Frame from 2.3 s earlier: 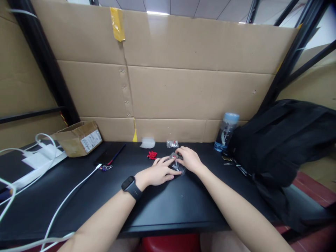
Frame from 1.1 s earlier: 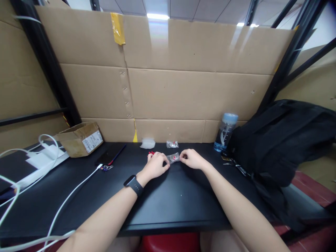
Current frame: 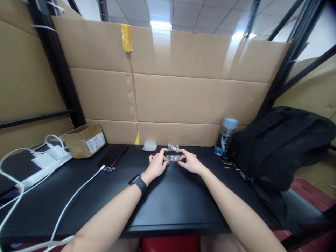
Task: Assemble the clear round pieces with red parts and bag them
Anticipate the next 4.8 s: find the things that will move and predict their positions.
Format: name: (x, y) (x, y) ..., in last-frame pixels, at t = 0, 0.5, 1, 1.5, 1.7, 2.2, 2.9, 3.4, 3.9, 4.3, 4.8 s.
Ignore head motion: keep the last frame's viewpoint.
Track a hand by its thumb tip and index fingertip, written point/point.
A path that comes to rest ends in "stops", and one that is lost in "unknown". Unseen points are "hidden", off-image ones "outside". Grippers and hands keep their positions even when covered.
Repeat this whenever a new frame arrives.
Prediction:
clear bag with discs and red parts: (173, 159) (185, 146) (193, 150) (183, 148) (186, 147) stops
shiny round disc: hidden (191, 158) (191, 158) (191, 158) (191, 158) (191, 156) (188, 151) (173, 155) (174, 154) (173, 155) (174, 165)
small red peg: hidden hidden hidden hidden hidden (157, 157) (165, 152) (169, 154) (172, 154) (171, 156) (177, 165)
left hand: (167, 161)/(169, 152) (165, 158)/(166, 149) (155, 153)/(157, 147) (151, 155)/(153, 154) (151, 158)/(154, 158) (155, 160)/(155, 161) (166, 154)/(167, 153) (170, 155)/(171, 157) (170, 156)/(170, 157) (171, 157)/(171, 158) (153, 150)/(156, 149)
right hand: (179, 162)/(176, 153) (189, 151)/(189, 145) (196, 150)/(194, 150) (187, 149)/(186, 147) (189, 153)/(189, 150) (191, 162)/(189, 155) (185, 159)/(183, 150) (170, 162)/(171, 151) (171, 158)/(173, 157) (173, 157)/(174, 161) (179, 162)/(180, 164)

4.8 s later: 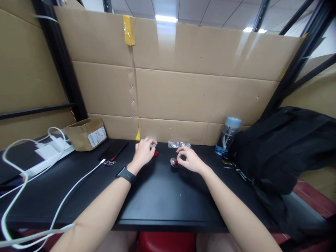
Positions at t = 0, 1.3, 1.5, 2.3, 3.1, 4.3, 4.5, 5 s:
shiny round disc: hidden (191, 154) (188, 150) (170, 152) (170, 151) (172, 158) (168, 159) (171, 156)
small red peg: hidden (157, 151) (164, 152) (168, 152) (169, 152) (169, 158) (167, 157) (169, 155)
left hand: (153, 146)/(155, 146) (157, 151)/(158, 152) (165, 154)/(166, 153) (172, 152)/(172, 152) (170, 153)/(171, 153) (170, 160)/(171, 160) (167, 157)/(168, 159) (170, 156)/(170, 157)
right hand: (178, 160)/(179, 162) (192, 157)/(191, 153) (185, 154)/(186, 150) (172, 159)/(171, 150) (170, 158)/(173, 149) (174, 160)/(174, 160) (177, 167)/(177, 165) (173, 155)/(175, 156)

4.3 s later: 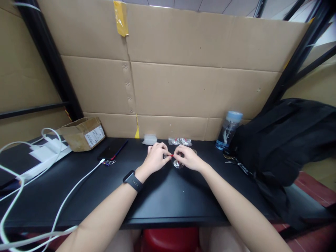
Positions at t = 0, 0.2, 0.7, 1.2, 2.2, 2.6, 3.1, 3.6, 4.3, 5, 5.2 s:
shiny round disc: (178, 165) (177, 164) (174, 153) (173, 152) (187, 142) (189, 143) (189, 158) (180, 156) hidden hidden hidden
small red peg: hidden (178, 162) (177, 153) (176, 153) (189, 144) (190, 144) hidden hidden hidden hidden hidden
shiny round disc: (173, 155) (169, 157) (172, 153) (172, 152) (185, 142) (187, 143) (188, 160) (179, 157) hidden hidden hidden
small red peg: (170, 155) (167, 155) (170, 153) (170, 153) (182, 144) (184, 146) hidden hidden hidden hidden hidden
small clear plastic bag: hidden hidden hidden hidden (163, 139) (181, 158) (176, 153) (175, 154) (175, 156) stops
left hand: (171, 157)/(172, 157) (168, 154)/(169, 156) (171, 153)/(171, 154) (169, 153)/(170, 153) (160, 146)/(162, 144) (176, 167)/(176, 167) (177, 171)/(182, 164) (176, 173)/(182, 166) (175, 170)/(175, 160) (170, 166)/(172, 159) (172, 162)/(172, 158)
right hand: (175, 158)/(175, 157) (178, 163)/(178, 162) (174, 152)/(176, 153) (172, 158)/(173, 149) (184, 147)/(185, 140) (186, 149)/(186, 141) (187, 168)/(188, 162) (181, 160)/(180, 155) (181, 169)/(179, 159) (185, 165)/(179, 158) (187, 160)/(179, 154)

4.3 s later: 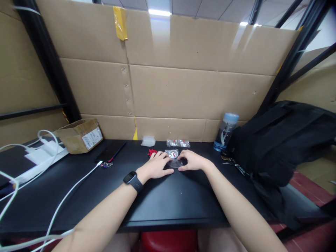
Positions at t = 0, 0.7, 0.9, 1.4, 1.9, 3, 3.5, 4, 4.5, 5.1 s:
small clear plastic bag: (174, 157) (175, 158) (175, 159) (173, 153) (173, 157) (180, 140) stops
shiny round disc: hidden hidden hidden hidden hidden (190, 155) (188, 152) (193, 148) (192, 144) (173, 149)
small red peg: hidden hidden hidden hidden hidden hidden hidden (156, 152) (159, 148) (171, 153)
left hand: (173, 171)/(173, 162) (169, 167)/(171, 161) (170, 164)/(170, 159) (168, 158)/(168, 160) (168, 157)/(170, 156) (151, 151)/(153, 151) (151, 155)/(151, 156) (153, 151)/(154, 154) (158, 148)/(159, 148) (170, 151)/(171, 153)
right hand: (179, 170)/(177, 161) (184, 166)/(177, 160) (185, 161)/(178, 156) (179, 157)/(180, 158) (176, 161)/(172, 156) (184, 141)/(184, 137) (185, 154)/(185, 150) (190, 151)/(192, 147) (189, 147)/(190, 141) (173, 155)/(175, 145)

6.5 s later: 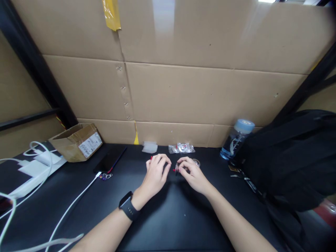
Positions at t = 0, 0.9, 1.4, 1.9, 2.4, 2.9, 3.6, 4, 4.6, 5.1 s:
shiny round disc: (177, 169) (177, 181) (177, 181) (177, 181) (177, 181) (177, 181) (177, 181) (176, 181) (175, 169) (175, 168)
small red peg: (174, 170) (179, 180) (179, 180) hidden hidden hidden hidden (177, 180) (177, 168) (177, 169)
shiny round disc: (196, 162) (194, 163) (196, 159) (172, 168) (171, 169) (170, 168) (174, 172) (170, 169) (172, 169) (174, 168)
small red peg: hidden (150, 165) (157, 162) (169, 166) (169, 171) (173, 168) (173, 173) (167, 168) (168, 166) (170, 166)
left hand: (169, 165)/(171, 166) (148, 166)/(151, 166) (158, 161)/(158, 163) (170, 168)/(169, 163) (168, 169)/(168, 167) (165, 168)/(168, 165) (175, 175)/(175, 173) (169, 167)/(170, 169) (171, 167)/(171, 166) (171, 166)/(171, 166)
right hand: (179, 168)/(179, 173) (194, 166)/(191, 161) (193, 164)/(192, 157) (173, 177)/(173, 163) (170, 177)/(174, 168) (175, 167)/(174, 171) (176, 170)/(175, 173) (180, 181)/(178, 182) (175, 169)/(176, 169) (173, 175)/(172, 163)

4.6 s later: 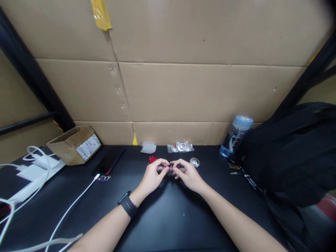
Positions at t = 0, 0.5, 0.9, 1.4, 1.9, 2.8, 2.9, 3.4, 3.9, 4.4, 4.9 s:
shiny round disc: (172, 169) (173, 168) (177, 162) (183, 155) (187, 157) (187, 175) (188, 176) (185, 172) hidden hidden hidden
shiny round disc: (171, 169) (172, 168) (176, 162) (182, 155) (185, 156) (186, 177) (187, 178) (184, 173) hidden hidden hidden
small red peg: (166, 166) (168, 167) (172, 162) (178, 155) (181, 157) hidden hidden hidden hidden hidden hidden
small clear plastic bag: hidden hidden hidden (153, 147) (182, 178) (179, 167) (179, 167) (177, 166) (178, 169) (176, 167) (176, 168)
small clear plastic bag: hidden hidden hidden (151, 145) (162, 159) stops
left hand: (169, 168)/(169, 166) (169, 166)/(169, 166) (146, 158)/(150, 156) (153, 155)/(155, 150) (175, 181)/(177, 183) (180, 188)/(182, 174) (179, 188)/(182, 177) (177, 189)/(184, 179) (176, 190)/(185, 181) (176, 185)/(179, 170) (170, 172)/(173, 171)
right hand: (173, 169)/(174, 169) (171, 175)/(170, 163) (174, 168)/(174, 156) (181, 161)/(182, 150) (185, 162)/(182, 152) (187, 185)/(188, 179) (187, 184)/(189, 179) (185, 178)/(185, 173) (183, 167)/(181, 165) (184, 175)/(182, 171) (183, 176)/(183, 173)

